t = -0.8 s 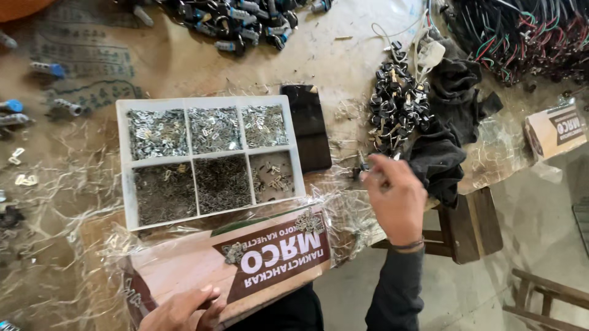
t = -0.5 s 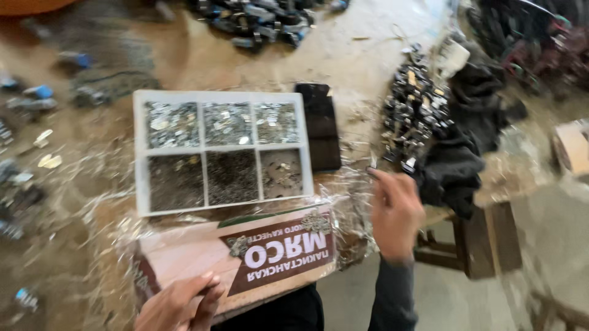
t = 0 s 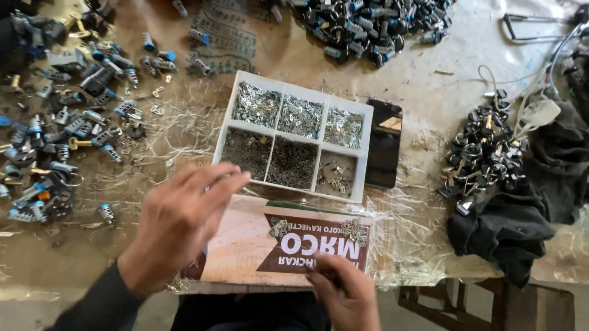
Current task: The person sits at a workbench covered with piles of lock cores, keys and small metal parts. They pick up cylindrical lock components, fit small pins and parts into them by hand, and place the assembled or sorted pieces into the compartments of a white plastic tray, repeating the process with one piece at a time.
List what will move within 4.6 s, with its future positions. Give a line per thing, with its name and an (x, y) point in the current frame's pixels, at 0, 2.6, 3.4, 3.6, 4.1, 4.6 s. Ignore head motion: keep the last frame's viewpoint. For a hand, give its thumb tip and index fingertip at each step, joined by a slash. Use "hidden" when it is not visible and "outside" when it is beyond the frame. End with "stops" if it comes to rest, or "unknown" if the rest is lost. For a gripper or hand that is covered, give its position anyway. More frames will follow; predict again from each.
handful of blue-capped lock cores: hidden outside (262, 148) (259, 152) (248, 150) (248, 150)
grey lock core with blue cap: hidden hidden hidden hidden (261, 129) (290, 239)
left hand: (229, 201)/(243, 179) outside (259, 162)/(266, 148) (248, 168)/(266, 149) (266, 145)/(278, 140) (289, 224)/(305, 229)
right hand: (322, 281)/(320, 271) (302, 247)/(315, 239) (301, 249)/(313, 241) (300, 249)/(312, 242) (303, 249)/(313, 242) (312, 235)/(313, 221)

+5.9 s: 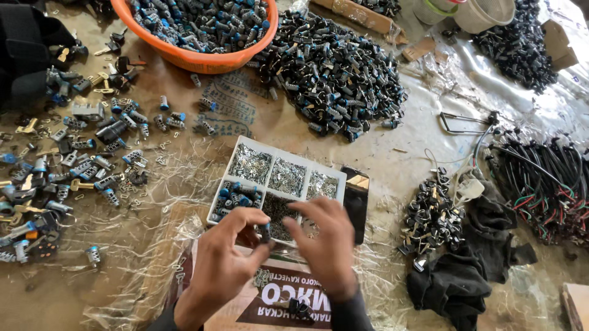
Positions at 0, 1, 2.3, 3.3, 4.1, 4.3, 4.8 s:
grey lock core with blue cap: (264, 233) (269, 220) (274, 214) stops
left hand: (270, 246)/(264, 220) (273, 232)/(270, 208) stops
right hand: (288, 222)/(294, 207) (275, 227)/(278, 211) (286, 216)/(287, 213) (292, 218)/(290, 222) (286, 216)/(290, 205) (278, 224)/(279, 211) (283, 223)/(284, 224)

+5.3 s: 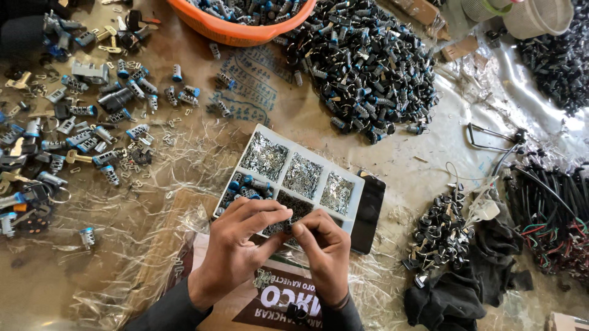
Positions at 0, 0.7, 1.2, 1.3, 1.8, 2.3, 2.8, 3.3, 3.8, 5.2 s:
right hand: (295, 229)/(295, 233) (297, 208)/(299, 202) (302, 219)/(302, 211) (302, 220)/(301, 214) (295, 224)/(296, 220) (298, 210)/(301, 200) (302, 215)/(296, 216) (305, 217)/(302, 211) (309, 211)/(306, 211) (296, 211)/(298, 204)

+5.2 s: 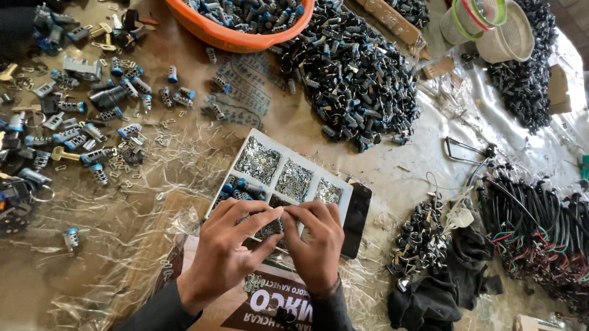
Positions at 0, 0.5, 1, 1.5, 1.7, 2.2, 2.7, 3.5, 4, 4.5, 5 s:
grey lock core with blue cap: (281, 223) (278, 223) (280, 233) (285, 235) (288, 258) (245, 324) outside outside outside outside outside
left hand: (274, 235)/(278, 208) (276, 235)/(279, 209) (276, 239)/(285, 217) (279, 246)/(280, 221) (286, 272)/(289, 243) outside/(238, 298) outside/(208, 320) outside outside outside outside
right hand: (288, 216)/(290, 210) (287, 233)/(287, 224) (285, 237)/(288, 229) (296, 237)/(295, 215) (295, 261)/(296, 239) (320, 328)/(330, 325) outside/(253, 309) outside outside outside outside

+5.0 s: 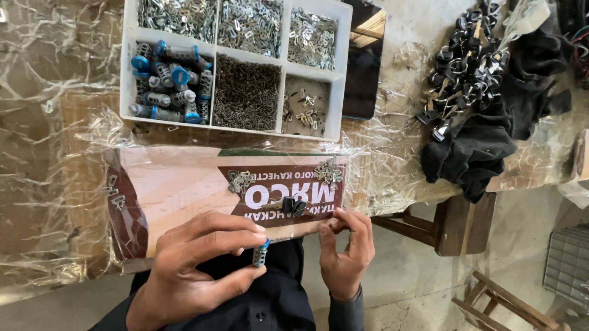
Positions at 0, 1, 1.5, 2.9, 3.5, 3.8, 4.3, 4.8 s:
grey lock core with blue cap: (260, 254) (267, 256) (252, 255) (192, 258) (238, 265) (244, 264) (252, 269) (272, 261)
left hand: (258, 268)/(258, 237) (264, 273)/(260, 239) (252, 268)/(246, 238) (198, 272)/(180, 242) (236, 284)/(230, 249) (242, 275)/(238, 248) (250, 281)/(248, 252) (269, 277)/(269, 246)
right hand: (323, 221)/(340, 206) (284, 283)/(280, 268) (296, 258)/(305, 251) (245, 263)/(242, 257) (268, 264)/(280, 258) (256, 264)/(265, 256) (315, 224)/(339, 209) (306, 248)/(319, 244)

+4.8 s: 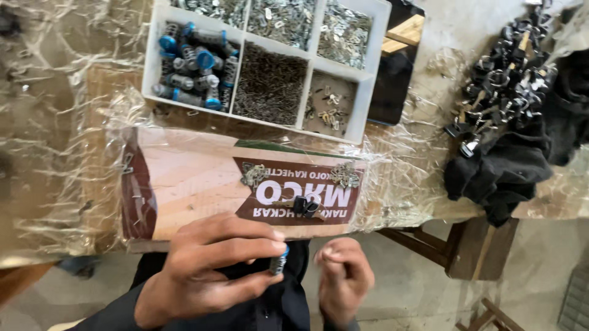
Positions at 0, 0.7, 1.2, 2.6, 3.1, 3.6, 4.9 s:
grey lock core with blue cap: (279, 260) (267, 259) (263, 258) (134, 239) (231, 251) (245, 256) (272, 267)
left hand: (274, 276)/(278, 245) (261, 273)/(262, 246) (259, 273)/(259, 242) (147, 251)/(112, 219) (230, 267)/(225, 235) (244, 268)/(238, 238) (270, 281)/(273, 248)
right hand: (314, 251)/(327, 249) (286, 258)/(296, 255) (277, 255)/(289, 254) (221, 241)/(224, 211) (269, 247)/(280, 239) (257, 262)/(271, 256) (312, 229)/(350, 201)

